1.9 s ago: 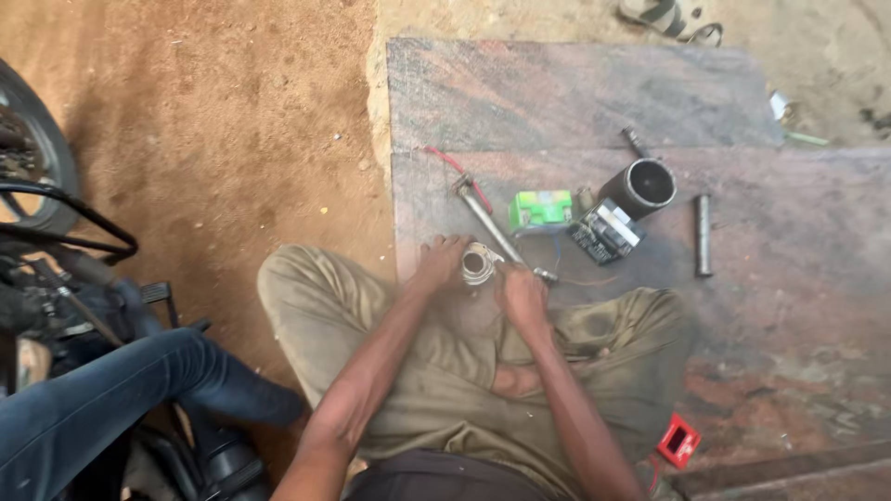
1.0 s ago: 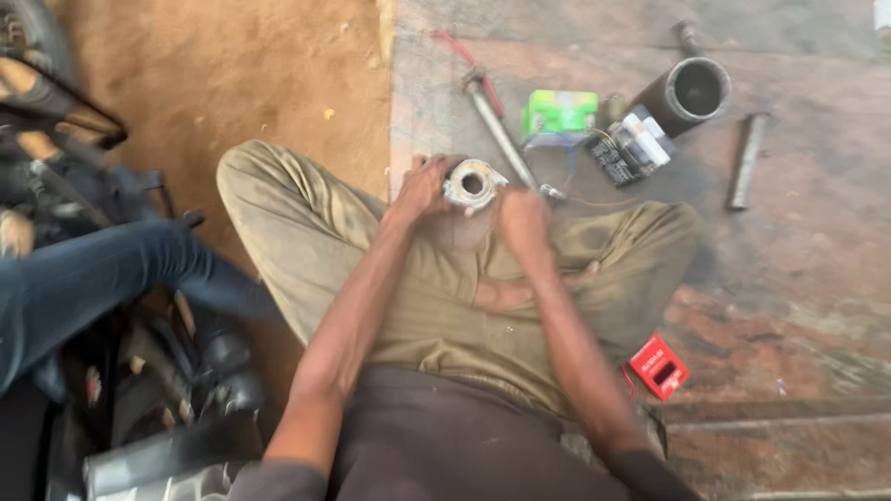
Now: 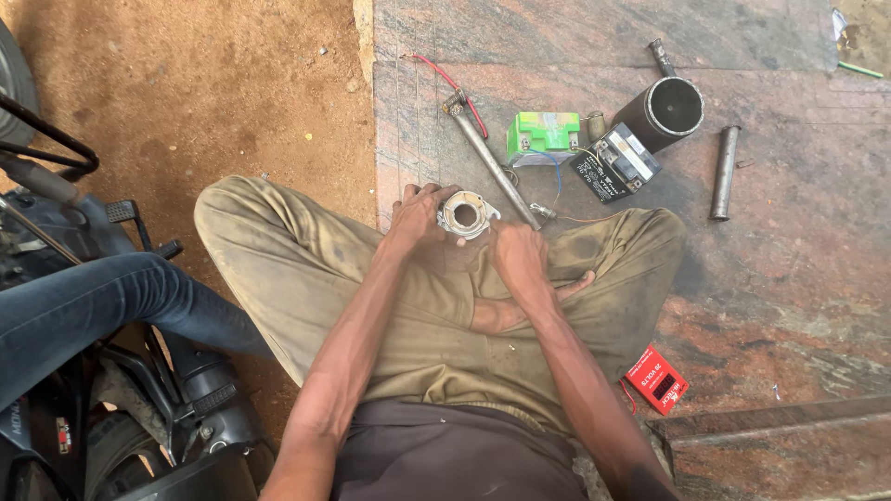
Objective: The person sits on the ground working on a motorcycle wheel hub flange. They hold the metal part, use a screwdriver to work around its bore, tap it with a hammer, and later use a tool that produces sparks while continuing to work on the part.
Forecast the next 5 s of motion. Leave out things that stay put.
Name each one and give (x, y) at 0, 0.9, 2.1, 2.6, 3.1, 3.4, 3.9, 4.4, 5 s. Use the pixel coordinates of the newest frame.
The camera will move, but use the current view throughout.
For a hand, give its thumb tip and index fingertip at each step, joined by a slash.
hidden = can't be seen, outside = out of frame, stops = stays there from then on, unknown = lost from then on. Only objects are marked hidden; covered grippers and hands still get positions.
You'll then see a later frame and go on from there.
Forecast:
yellow-handled screwdriver: hidden hidden hidden hidden hidden hidden (540, 254) (542, 257) (517, 241)
left hand: (457, 248)/(458, 191) (463, 250)/(459, 193) (450, 248)/(459, 193) (451, 249)/(458, 193) (452, 206)/(464, 188) (451, 250)/(461, 193) (510, 270)/(487, 196) (545, 473)/(619, 399) (505, 352)/(539, 269)
right hand: (496, 233)/(493, 228) (489, 210)/(486, 200) (474, 207)/(472, 204) (471, 206)/(471, 200) (472, 225)/(471, 225) (467, 217)/(465, 214) (529, 251)/(544, 243) stops

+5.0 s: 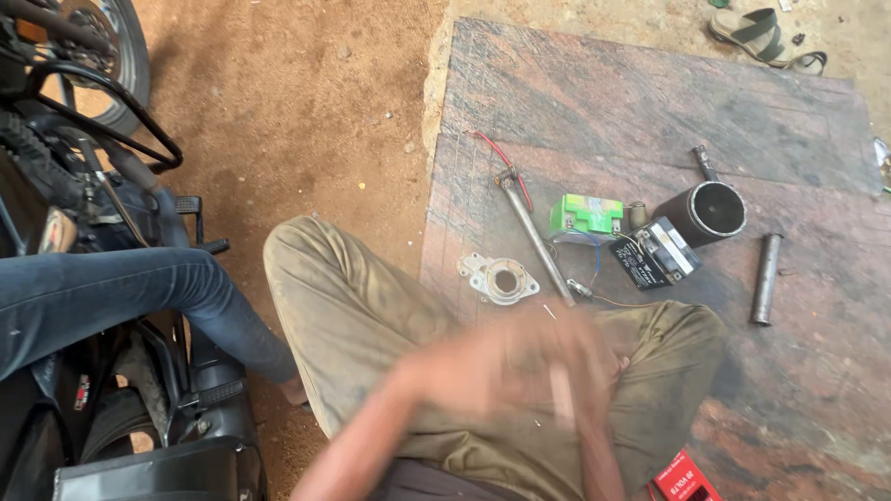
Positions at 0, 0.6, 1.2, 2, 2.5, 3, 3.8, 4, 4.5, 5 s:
yellow-handled screwdriver: (551, 315) (571, 335) (558, 328) (536, 311) (522, 299) (525, 304) (531, 312) (560, 322) (536, 288) (523, 288)
left hand: (534, 427)/(581, 347) (477, 303)/(490, 254) (481, 297)/(496, 245) (487, 307)/(505, 257) (485, 306)/(502, 254) (481, 305)/(500, 253) (482, 276)/(500, 251) (475, 281)/(491, 255) (478, 302)/(483, 251) (480, 294)/(485, 238)
right hand: (561, 335)/(578, 324) (560, 336)/(577, 324) (549, 331)/(566, 312) (515, 277)/(516, 273) (513, 296)/(515, 284) (505, 301)/(505, 297) (522, 312)/(527, 299) (548, 316)/(561, 298) (523, 282)/(535, 274) (513, 280)/(519, 278)

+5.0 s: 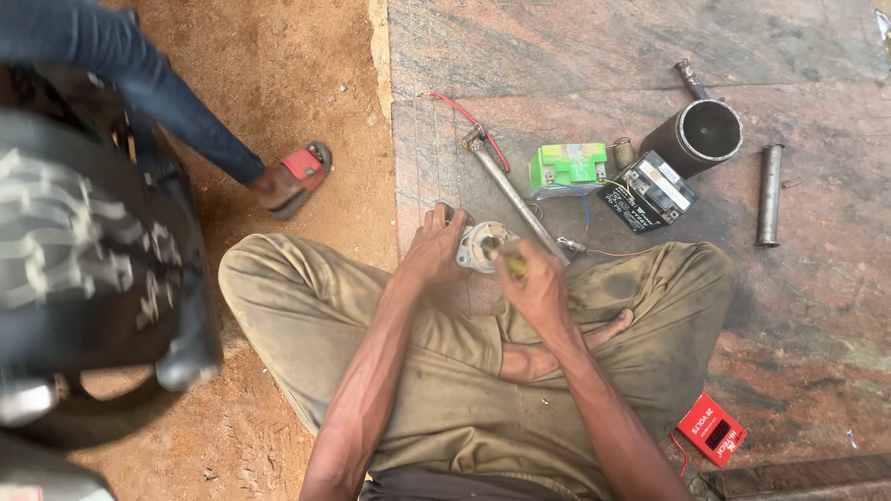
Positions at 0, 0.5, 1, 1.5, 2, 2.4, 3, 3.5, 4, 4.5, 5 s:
yellow-handled screwdriver: (510, 260) (569, 251) (545, 242) (554, 252) (562, 262) (568, 268) (596, 254) (546, 232) (531, 248) (537, 242) (543, 235)
left hand: (469, 270)/(463, 211) (460, 266)/(461, 219) (452, 270)/(460, 224) (453, 254)/(464, 219) (457, 275)/(461, 222) (467, 275)/(446, 216) (481, 262)/(485, 205) (487, 286)/(491, 216) (488, 280)/(483, 210) (489, 284)/(482, 212) (484, 283)/(482, 219)
right hand: (498, 254)/(504, 250) (555, 239)/(560, 235) (535, 251)/(538, 235) (526, 240)/(520, 230) (524, 238)/(520, 231) (543, 260)/(550, 246) (555, 259)/(556, 253) (528, 271)/(532, 255) (529, 272)/(531, 254) (533, 264)/(536, 255) (527, 273)/(527, 251)

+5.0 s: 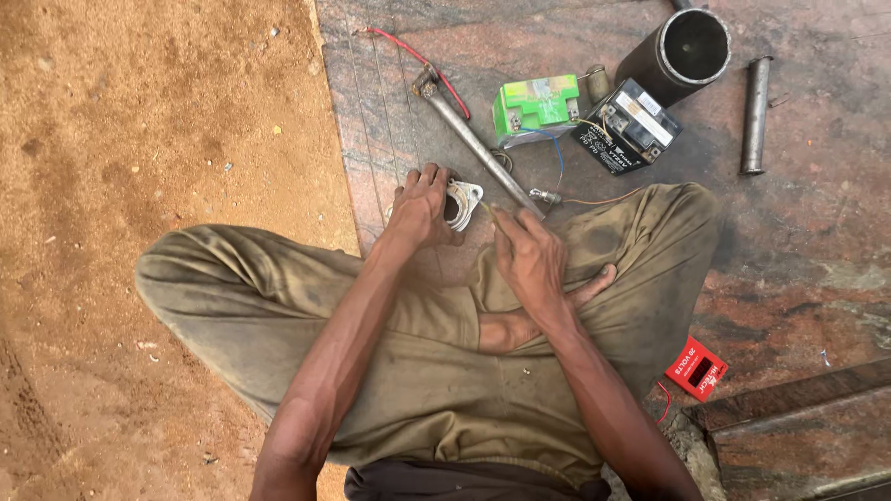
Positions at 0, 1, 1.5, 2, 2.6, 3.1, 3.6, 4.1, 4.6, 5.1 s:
silver metal hub flange: (458, 203) (428, 168) (422, 171) (382, 133) (379, 122) (385, 125) (385, 131) (393, 126) (391, 131) (397, 146)
yellow-handled screwdriver: (494, 217) (500, 238) (472, 212) (472, 212) (472, 212) (472, 212) (472, 212) (472, 212) (472, 212) (479, 202)
steel-handled hammer: (479, 149) (479, 149) (456, 131) (449, 159) (435, 170) (462, 137) (423, 160) (446, 154) (429, 172) (429, 175)
left hand: (455, 245)/(446, 175) (446, 202)/(412, 135) (430, 218)/(409, 137) (408, 173)/(352, 106) (400, 159)/(353, 88) (404, 168)/(340, 68) (402, 164)/(329, 57) (407, 167)/(352, 76) (408, 178)/(360, 89) (403, 193)/(378, 106)
right hand: (499, 232)/(496, 209) (490, 231)/(496, 205) (491, 185)/(497, 150) (485, 216)/(497, 182) (461, 212)/(472, 176) (473, 201)/(489, 164) (447, 212)/(454, 169) (456, 205)/(469, 170) (436, 222)/(440, 183) (468, 211)/(488, 174)

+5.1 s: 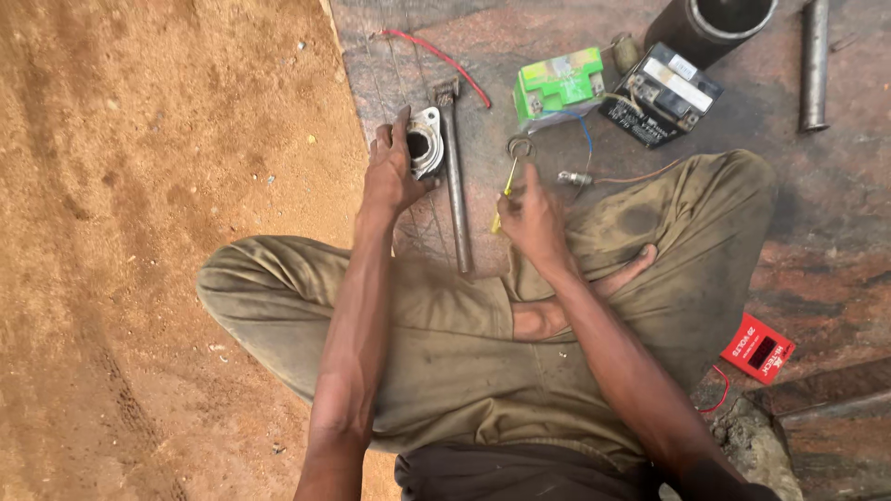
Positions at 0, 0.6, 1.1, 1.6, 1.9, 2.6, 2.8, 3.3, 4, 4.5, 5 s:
silver metal hub flange: (423, 143) (420, 154) (424, 153) (414, 152) (418, 159) (416, 162) (420, 159) (426, 168) (427, 163) (428, 163) (432, 176)
yellow-handled screwdriver: (504, 196) (461, 163) (455, 155) hidden hidden hidden hidden (467, 160) (456, 182) (439, 191) (420, 202)
left hand: (434, 189)/(402, 106) (441, 198)/(393, 122) (441, 195)/(396, 129) (434, 196)/(381, 120) (434, 209)/(402, 107) (431, 208)/(405, 106) (438, 205)/(405, 110) (450, 221)/(404, 119) (444, 213)/(408, 118) (447, 214)/(423, 127) (423, 222)/(424, 136)
right hand: (500, 202)/(517, 162) (462, 195)/(456, 168) (465, 184)/(454, 166) (449, 168)/(441, 149) (456, 199)/(450, 166) (453, 173)/(443, 152) (473, 176)/(465, 165) (471, 193)/(463, 171) (475, 202)/(460, 181) (471, 192)/(461, 181) (478, 214)/(466, 197)

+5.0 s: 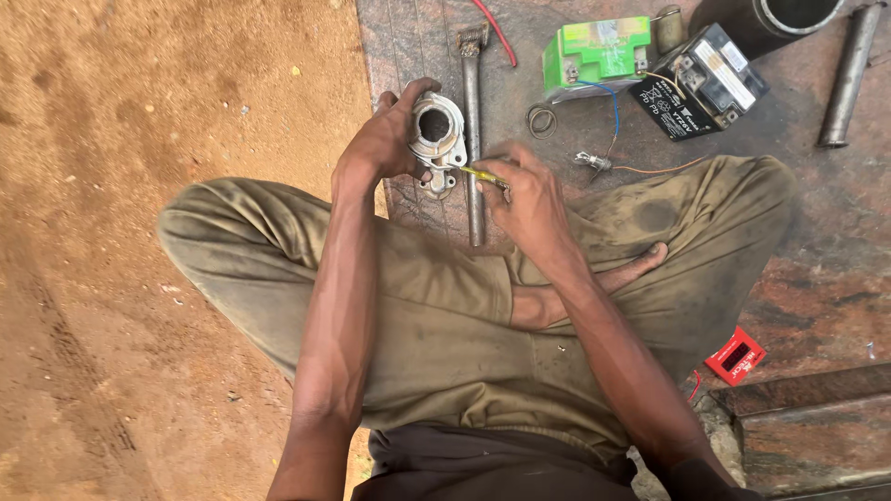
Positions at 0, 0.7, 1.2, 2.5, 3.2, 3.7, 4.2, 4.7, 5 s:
yellow-handled screwdriver: (480, 175) (442, 160) (443, 160) (482, 140) (483, 163) (463, 167) (472, 165) (464, 177) (458, 177)
right hand: (486, 186)/(476, 165) (457, 159)/(446, 143) (459, 162)/(448, 152) (485, 152)/(484, 143) (467, 167)/(482, 156) (467, 169)/(474, 159) (480, 168)/(485, 157) (466, 182)/(469, 165) (468, 188)/(468, 169)

